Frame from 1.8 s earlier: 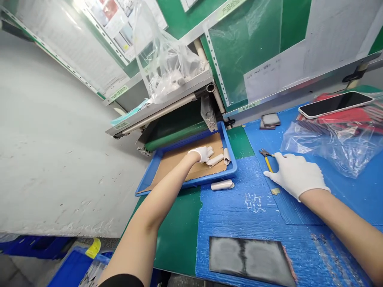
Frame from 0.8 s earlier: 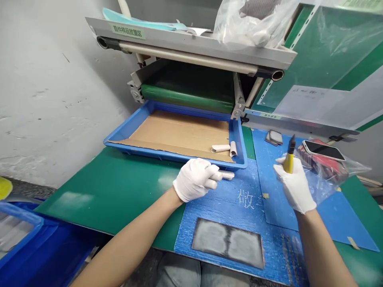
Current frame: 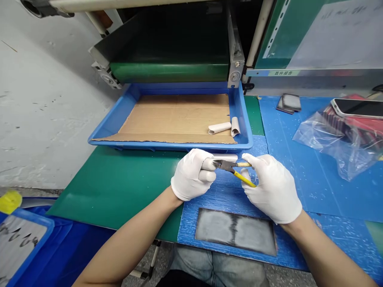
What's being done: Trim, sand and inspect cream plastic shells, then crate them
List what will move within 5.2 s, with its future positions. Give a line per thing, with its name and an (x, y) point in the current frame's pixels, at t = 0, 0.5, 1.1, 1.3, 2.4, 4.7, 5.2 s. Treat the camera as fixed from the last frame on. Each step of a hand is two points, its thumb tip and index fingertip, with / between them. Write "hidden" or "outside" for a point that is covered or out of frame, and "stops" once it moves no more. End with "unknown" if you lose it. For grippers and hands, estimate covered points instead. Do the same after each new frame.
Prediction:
yellow-handled cutting pliers: (236, 171) (235, 170) (234, 170) (234, 170) (234, 171) (287, 148) (287, 148)
cream plastic shell: (208, 164) (206, 161) (205, 160) (205, 161) (207, 162) hidden (222, 169)
cream plastic shell: (206, 175) (205, 173) (203, 171) (204, 172) (206, 173) hidden (231, 171)
right hand: (248, 171)/(245, 156) (250, 172)/(245, 160) (248, 175)/(243, 160) (248, 174)/(243, 159) (249, 173)/(245, 167) (275, 145)/(290, 141) (234, 169)/(233, 176)

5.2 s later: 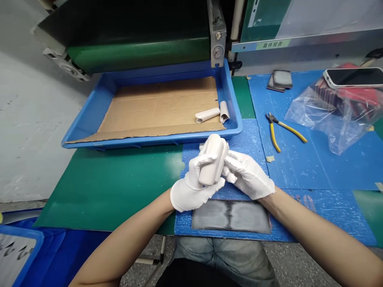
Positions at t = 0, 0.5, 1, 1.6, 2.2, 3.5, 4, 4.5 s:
cream plastic shell: (209, 159) (214, 159) (215, 160) (212, 159) (211, 155) (213, 164) (214, 155) (181, 148)
cream plastic shell: (220, 159) (226, 158) (226, 160) (225, 160) (236, 153) hidden hidden hidden
left hand: (224, 184)/(216, 159) (220, 177)/(207, 161) (222, 171)/(206, 161) (218, 171)/(205, 161) (214, 170)/(199, 159) (210, 171)/(216, 156) (216, 158)/(210, 151) (178, 139)/(196, 139)
right hand: (222, 157)/(223, 165) (225, 152)/(231, 157) (224, 152)/(237, 162) (223, 155)/(233, 161) (231, 156)/(238, 151) (271, 236)/(268, 236) (254, 244)/(247, 232) (210, 119)/(210, 116)

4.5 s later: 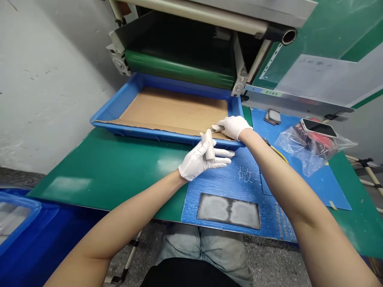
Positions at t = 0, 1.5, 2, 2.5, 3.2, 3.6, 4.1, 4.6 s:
yellow-handled cutting pliers: (275, 151) (275, 151) (271, 149) (274, 145) (251, 163) (255, 160) (253, 160) (257, 164)
cream plastic shell: (209, 146) (230, 161) stops
cream plastic shell: (218, 128) hidden hidden (228, 119) (226, 156) stops
cream plastic shell: (235, 130) (235, 130) (235, 130) (234, 120) (235, 148) stops
left hand: (210, 138)/(217, 143) (248, 135)/(253, 117) unknown
right hand: (222, 131)/(221, 129) (264, 154)/(267, 140) (264, 156)/(274, 152) (273, 155)/(273, 152) (249, 170)/(250, 153) (252, 167)/(252, 152) (251, 167)/(250, 153) (251, 171)/(247, 158)

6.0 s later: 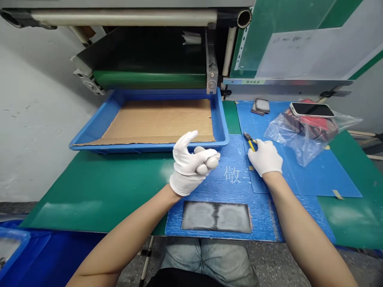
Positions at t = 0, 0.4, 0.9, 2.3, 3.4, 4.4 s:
cream plastic shell: (202, 168) (207, 178) (221, 193) (218, 167) (215, 167) (217, 170)
cream plastic shell: (211, 162) (214, 169) (229, 171) (229, 168) (228, 167) (229, 171)
left hand: (215, 158)/(210, 153) (218, 173)/(212, 164) (221, 177)/(214, 169) (217, 163)/(221, 157) (213, 161)/(221, 160) (223, 169)/(224, 163)
right hand: (252, 148)/(255, 141) (250, 141)/(262, 132) (224, 168)/(218, 164) (232, 164)/(227, 163) (229, 174)/(224, 171) (228, 165)/(225, 170)

